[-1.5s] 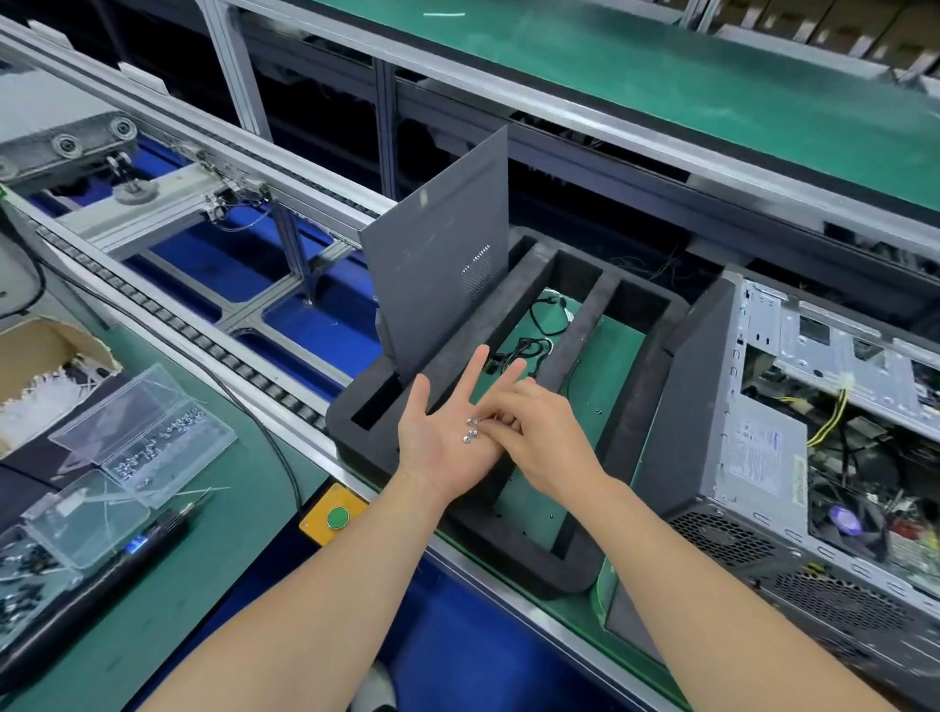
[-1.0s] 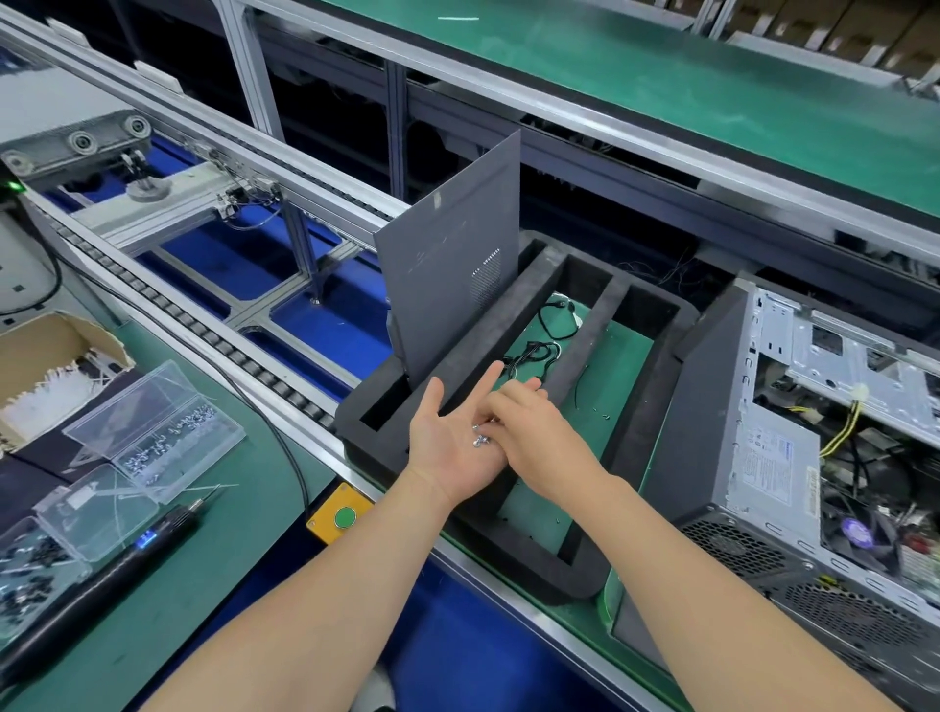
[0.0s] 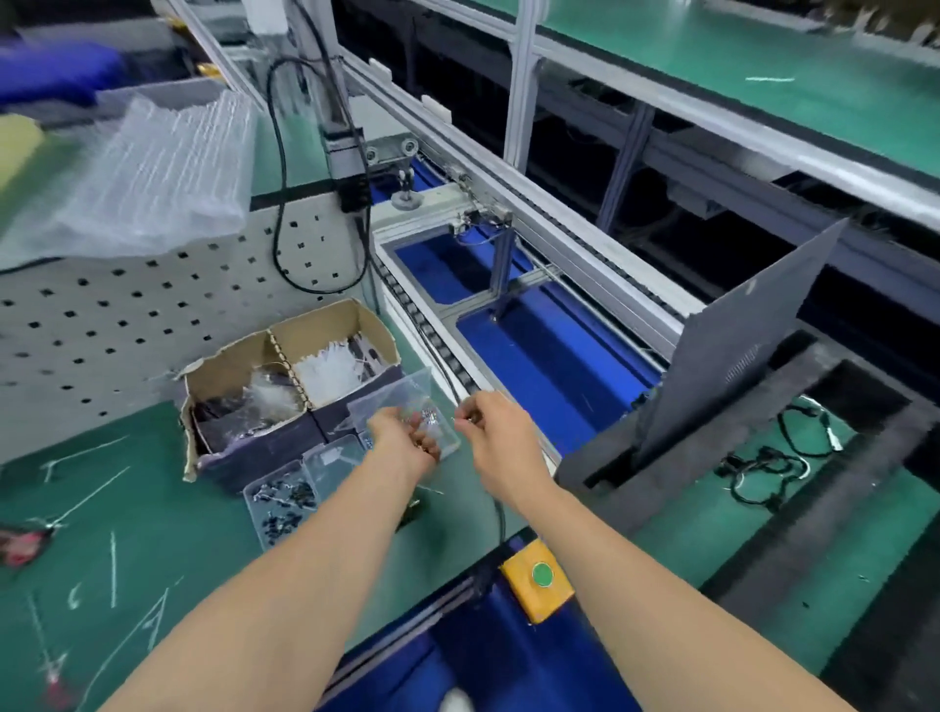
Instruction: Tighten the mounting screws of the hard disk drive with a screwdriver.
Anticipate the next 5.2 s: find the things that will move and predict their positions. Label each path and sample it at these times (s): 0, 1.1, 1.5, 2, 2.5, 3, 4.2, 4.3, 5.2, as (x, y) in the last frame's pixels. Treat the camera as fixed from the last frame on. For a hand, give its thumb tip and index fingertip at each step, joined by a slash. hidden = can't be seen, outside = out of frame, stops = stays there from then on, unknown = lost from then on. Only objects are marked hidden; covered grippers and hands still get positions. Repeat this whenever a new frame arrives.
small silver screw: (460, 417) hidden hidden hidden hidden hidden outside outside outside
left hand: (410, 415)/(413, 419) (635, 409)/(672, 403) outside outside outside outside outside outside outside
right hand: (461, 420)/(460, 421) (627, 423)/(628, 426) outside outside outside unknown

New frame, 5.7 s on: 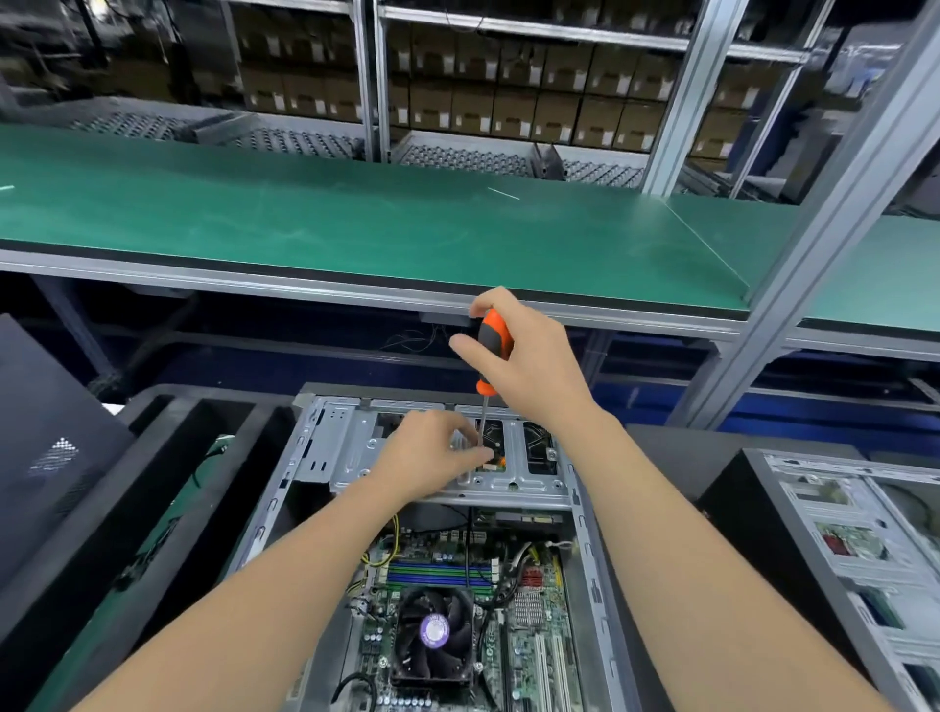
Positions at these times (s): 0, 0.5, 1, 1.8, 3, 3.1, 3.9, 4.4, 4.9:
orange and black screwdriver: (488, 382) (489, 371) (489, 380) (489, 380) (488, 375) (484, 370) (486, 367) (496, 369) (520, 351)
left hand: (486, 449)/(476, 449) (484, 441)/(477, 442) (479, 435)/(472, 436) (490, 437)/(474, 432) (486, 431)/(477, 433) (483, 428)/(479, 431) (483, 427)/(481, 429) (471, 410)/(479, 407) (436, 409)/(444, 387)
right hand: (459, 337)/(472, 320) (483, 324)/(468, 287) (474, 328)/(473, 313) (499, 332)/(489, 318) (471, 373)/(471, 348) (471, 383)/(481, 351) (468, 376)/(491, 344) (455, 368)/(492, 359) (518, 328)/(524, 331)

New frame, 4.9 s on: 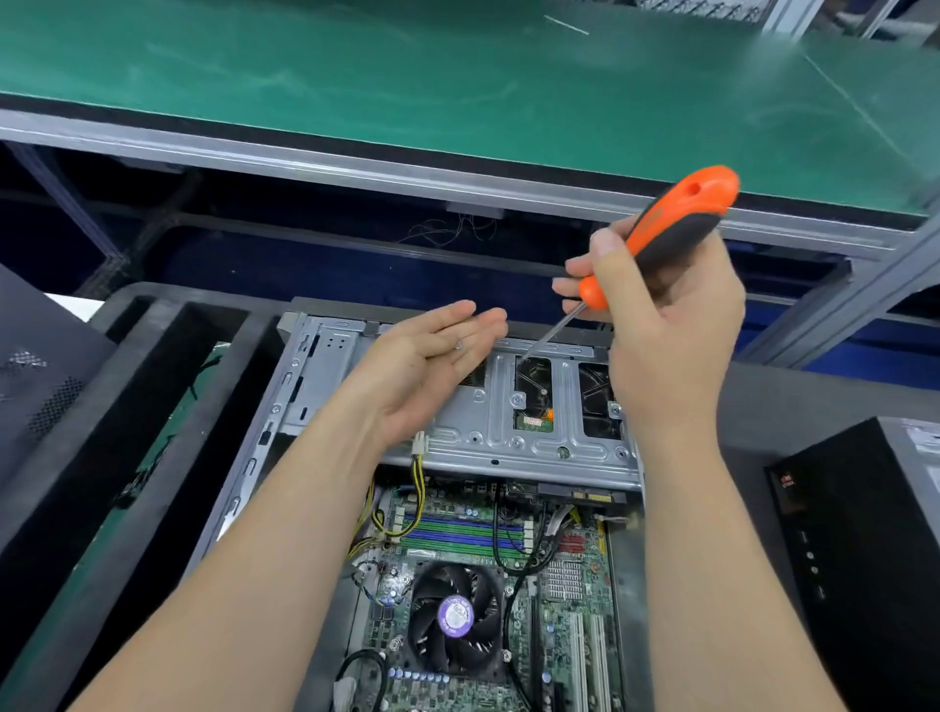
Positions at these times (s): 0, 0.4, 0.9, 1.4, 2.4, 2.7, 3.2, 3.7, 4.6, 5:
orange and black screwdriver: (613, 280) (578, 272) (571, 275) (591, 273) (599, 267) (605, 265) (684, 269) (699, 309) (679, 322) (680, 324)
small silver screw: hidden hidden (464, 332) (472, 324) (485, 328) (491, 327) (611, 379) (627, 406) hidden hidden
left hand: (466, 344)/(478, 312) (465, 341)/(483, 309) (465, 327)/(481, 311) (467, 321)/(476, 304) (474, 308)/(487, 310) (455, 307)/(491, 319) (530, 332)/(561, 349) (594, 383)/(620, 393) (641, 398)/(625, 402) (646, 390)/(624, 389)
right hand: (609, 239)/(615, 242) (584, 238)/(597, 235) (574, 245)/(586, 243) (601, 240)/(610, 238) (597, 234)/(616, 228) (607, 227)/(618, 233) (676, 224)/(690, 249) (684, 265)/(702, 284) (619, 280)/(678, 304) (642, 267)/(717, 175)

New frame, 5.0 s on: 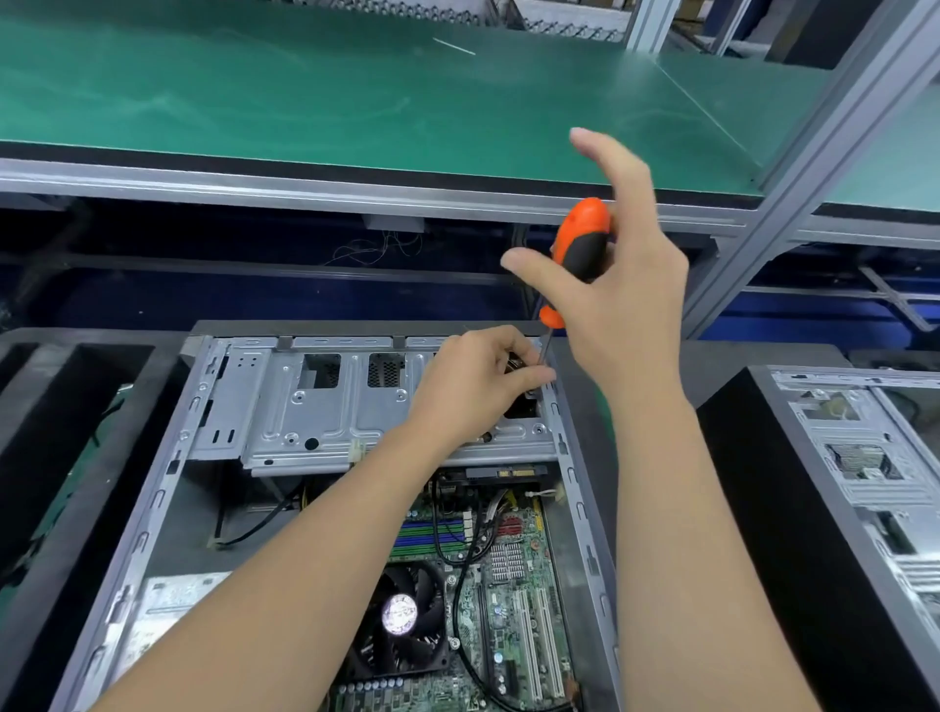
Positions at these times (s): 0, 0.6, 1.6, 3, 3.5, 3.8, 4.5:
orange and black screwdriver: (560, 298) (566, 307) (565, 315) (590, 320) (571, 309) (575, 304) (529, 307)
left hand: (552, 367)/(533, 369) (549, 361)/(542, 371) (555, 359)/(554, 367) (456, 376)/(471, 352) (444, 376)/(449, 376) (443, 378)/(442, 384) (438, 406)/(427, 394)
right hand: (519, 250)/(568, 164) (570, 235)/(557, 191) (564, 232)/(558, 169) (571, 252)/(567, 231) (558, 232)/(558, 193) (557, 213)/(580, 183) (575, 190)/(589, 179)

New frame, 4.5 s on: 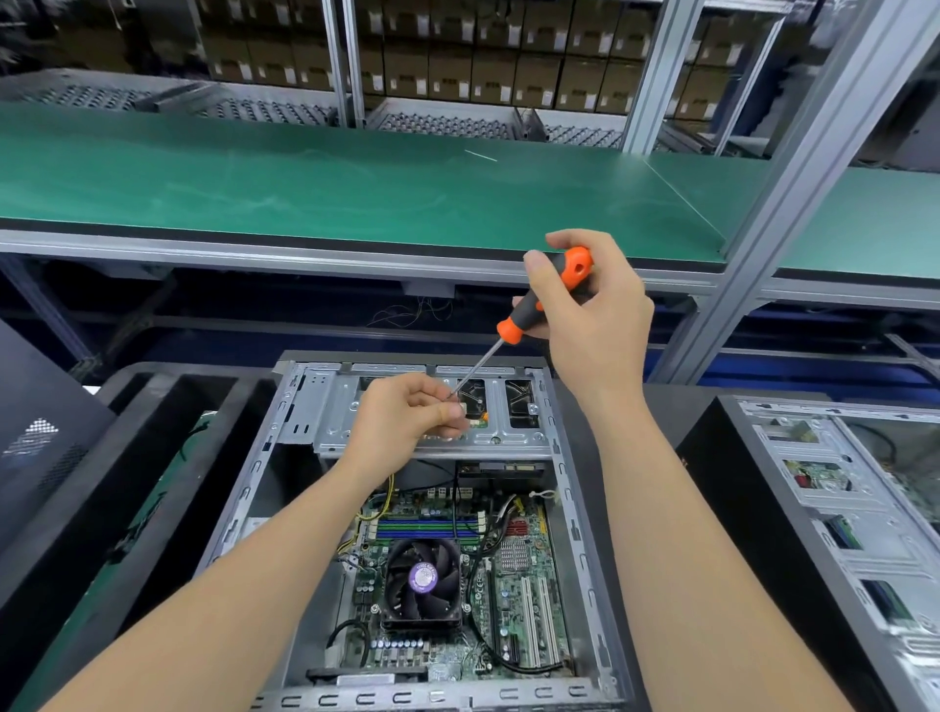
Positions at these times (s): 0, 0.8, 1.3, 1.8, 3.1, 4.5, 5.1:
orange and black screwdriver: (515, 326) (512, 329) (518, 329) (523, 333) (524, 335) (477, 365) (457, 358)
small silver screw: (452, 395) (451, 392) (457, 393) (458, 398) (455, 404) (461, 439) (455, 434)
left hand: (458, 411)/(450, 402) (443, 397)/(447, 400) (449, 395)/(449, 402) (427, 384)/(445, 395) (462, 407)/(447, 412) (457, 431)/(462, 431) (470, 414)/(457, 425)
right hand: (540, 255)/(549, 249) (533, 264)/(546, 254) (538, 268)/(553, 259) (546, 270)/(561, 264) (551, 274)/(562, 266) (442, 316)/(474, 306) (443, 308)/(432, 278)

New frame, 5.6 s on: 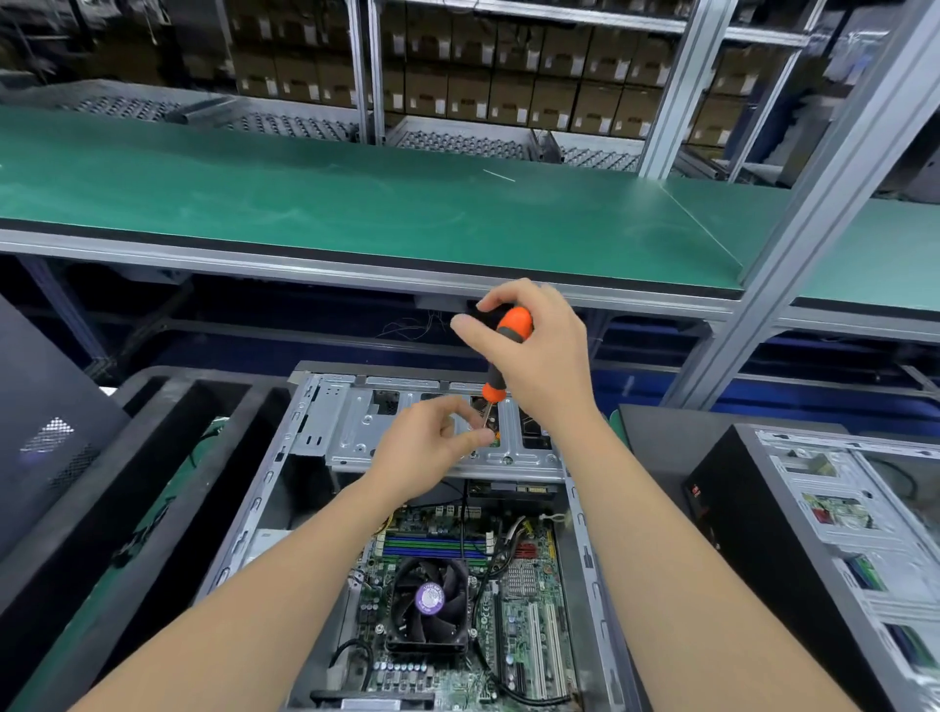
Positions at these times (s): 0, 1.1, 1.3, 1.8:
left hand: (489, 428)/(478, 430) (490, 413)/(482, 420) (469, 405)/(480, 405) (418, 409)/(433, 404)
right hand: (463, 319)/(481, 310) (473, 344)/(457, 316) (462, 337)/(489, 326) (461, 322)/(495, 340)

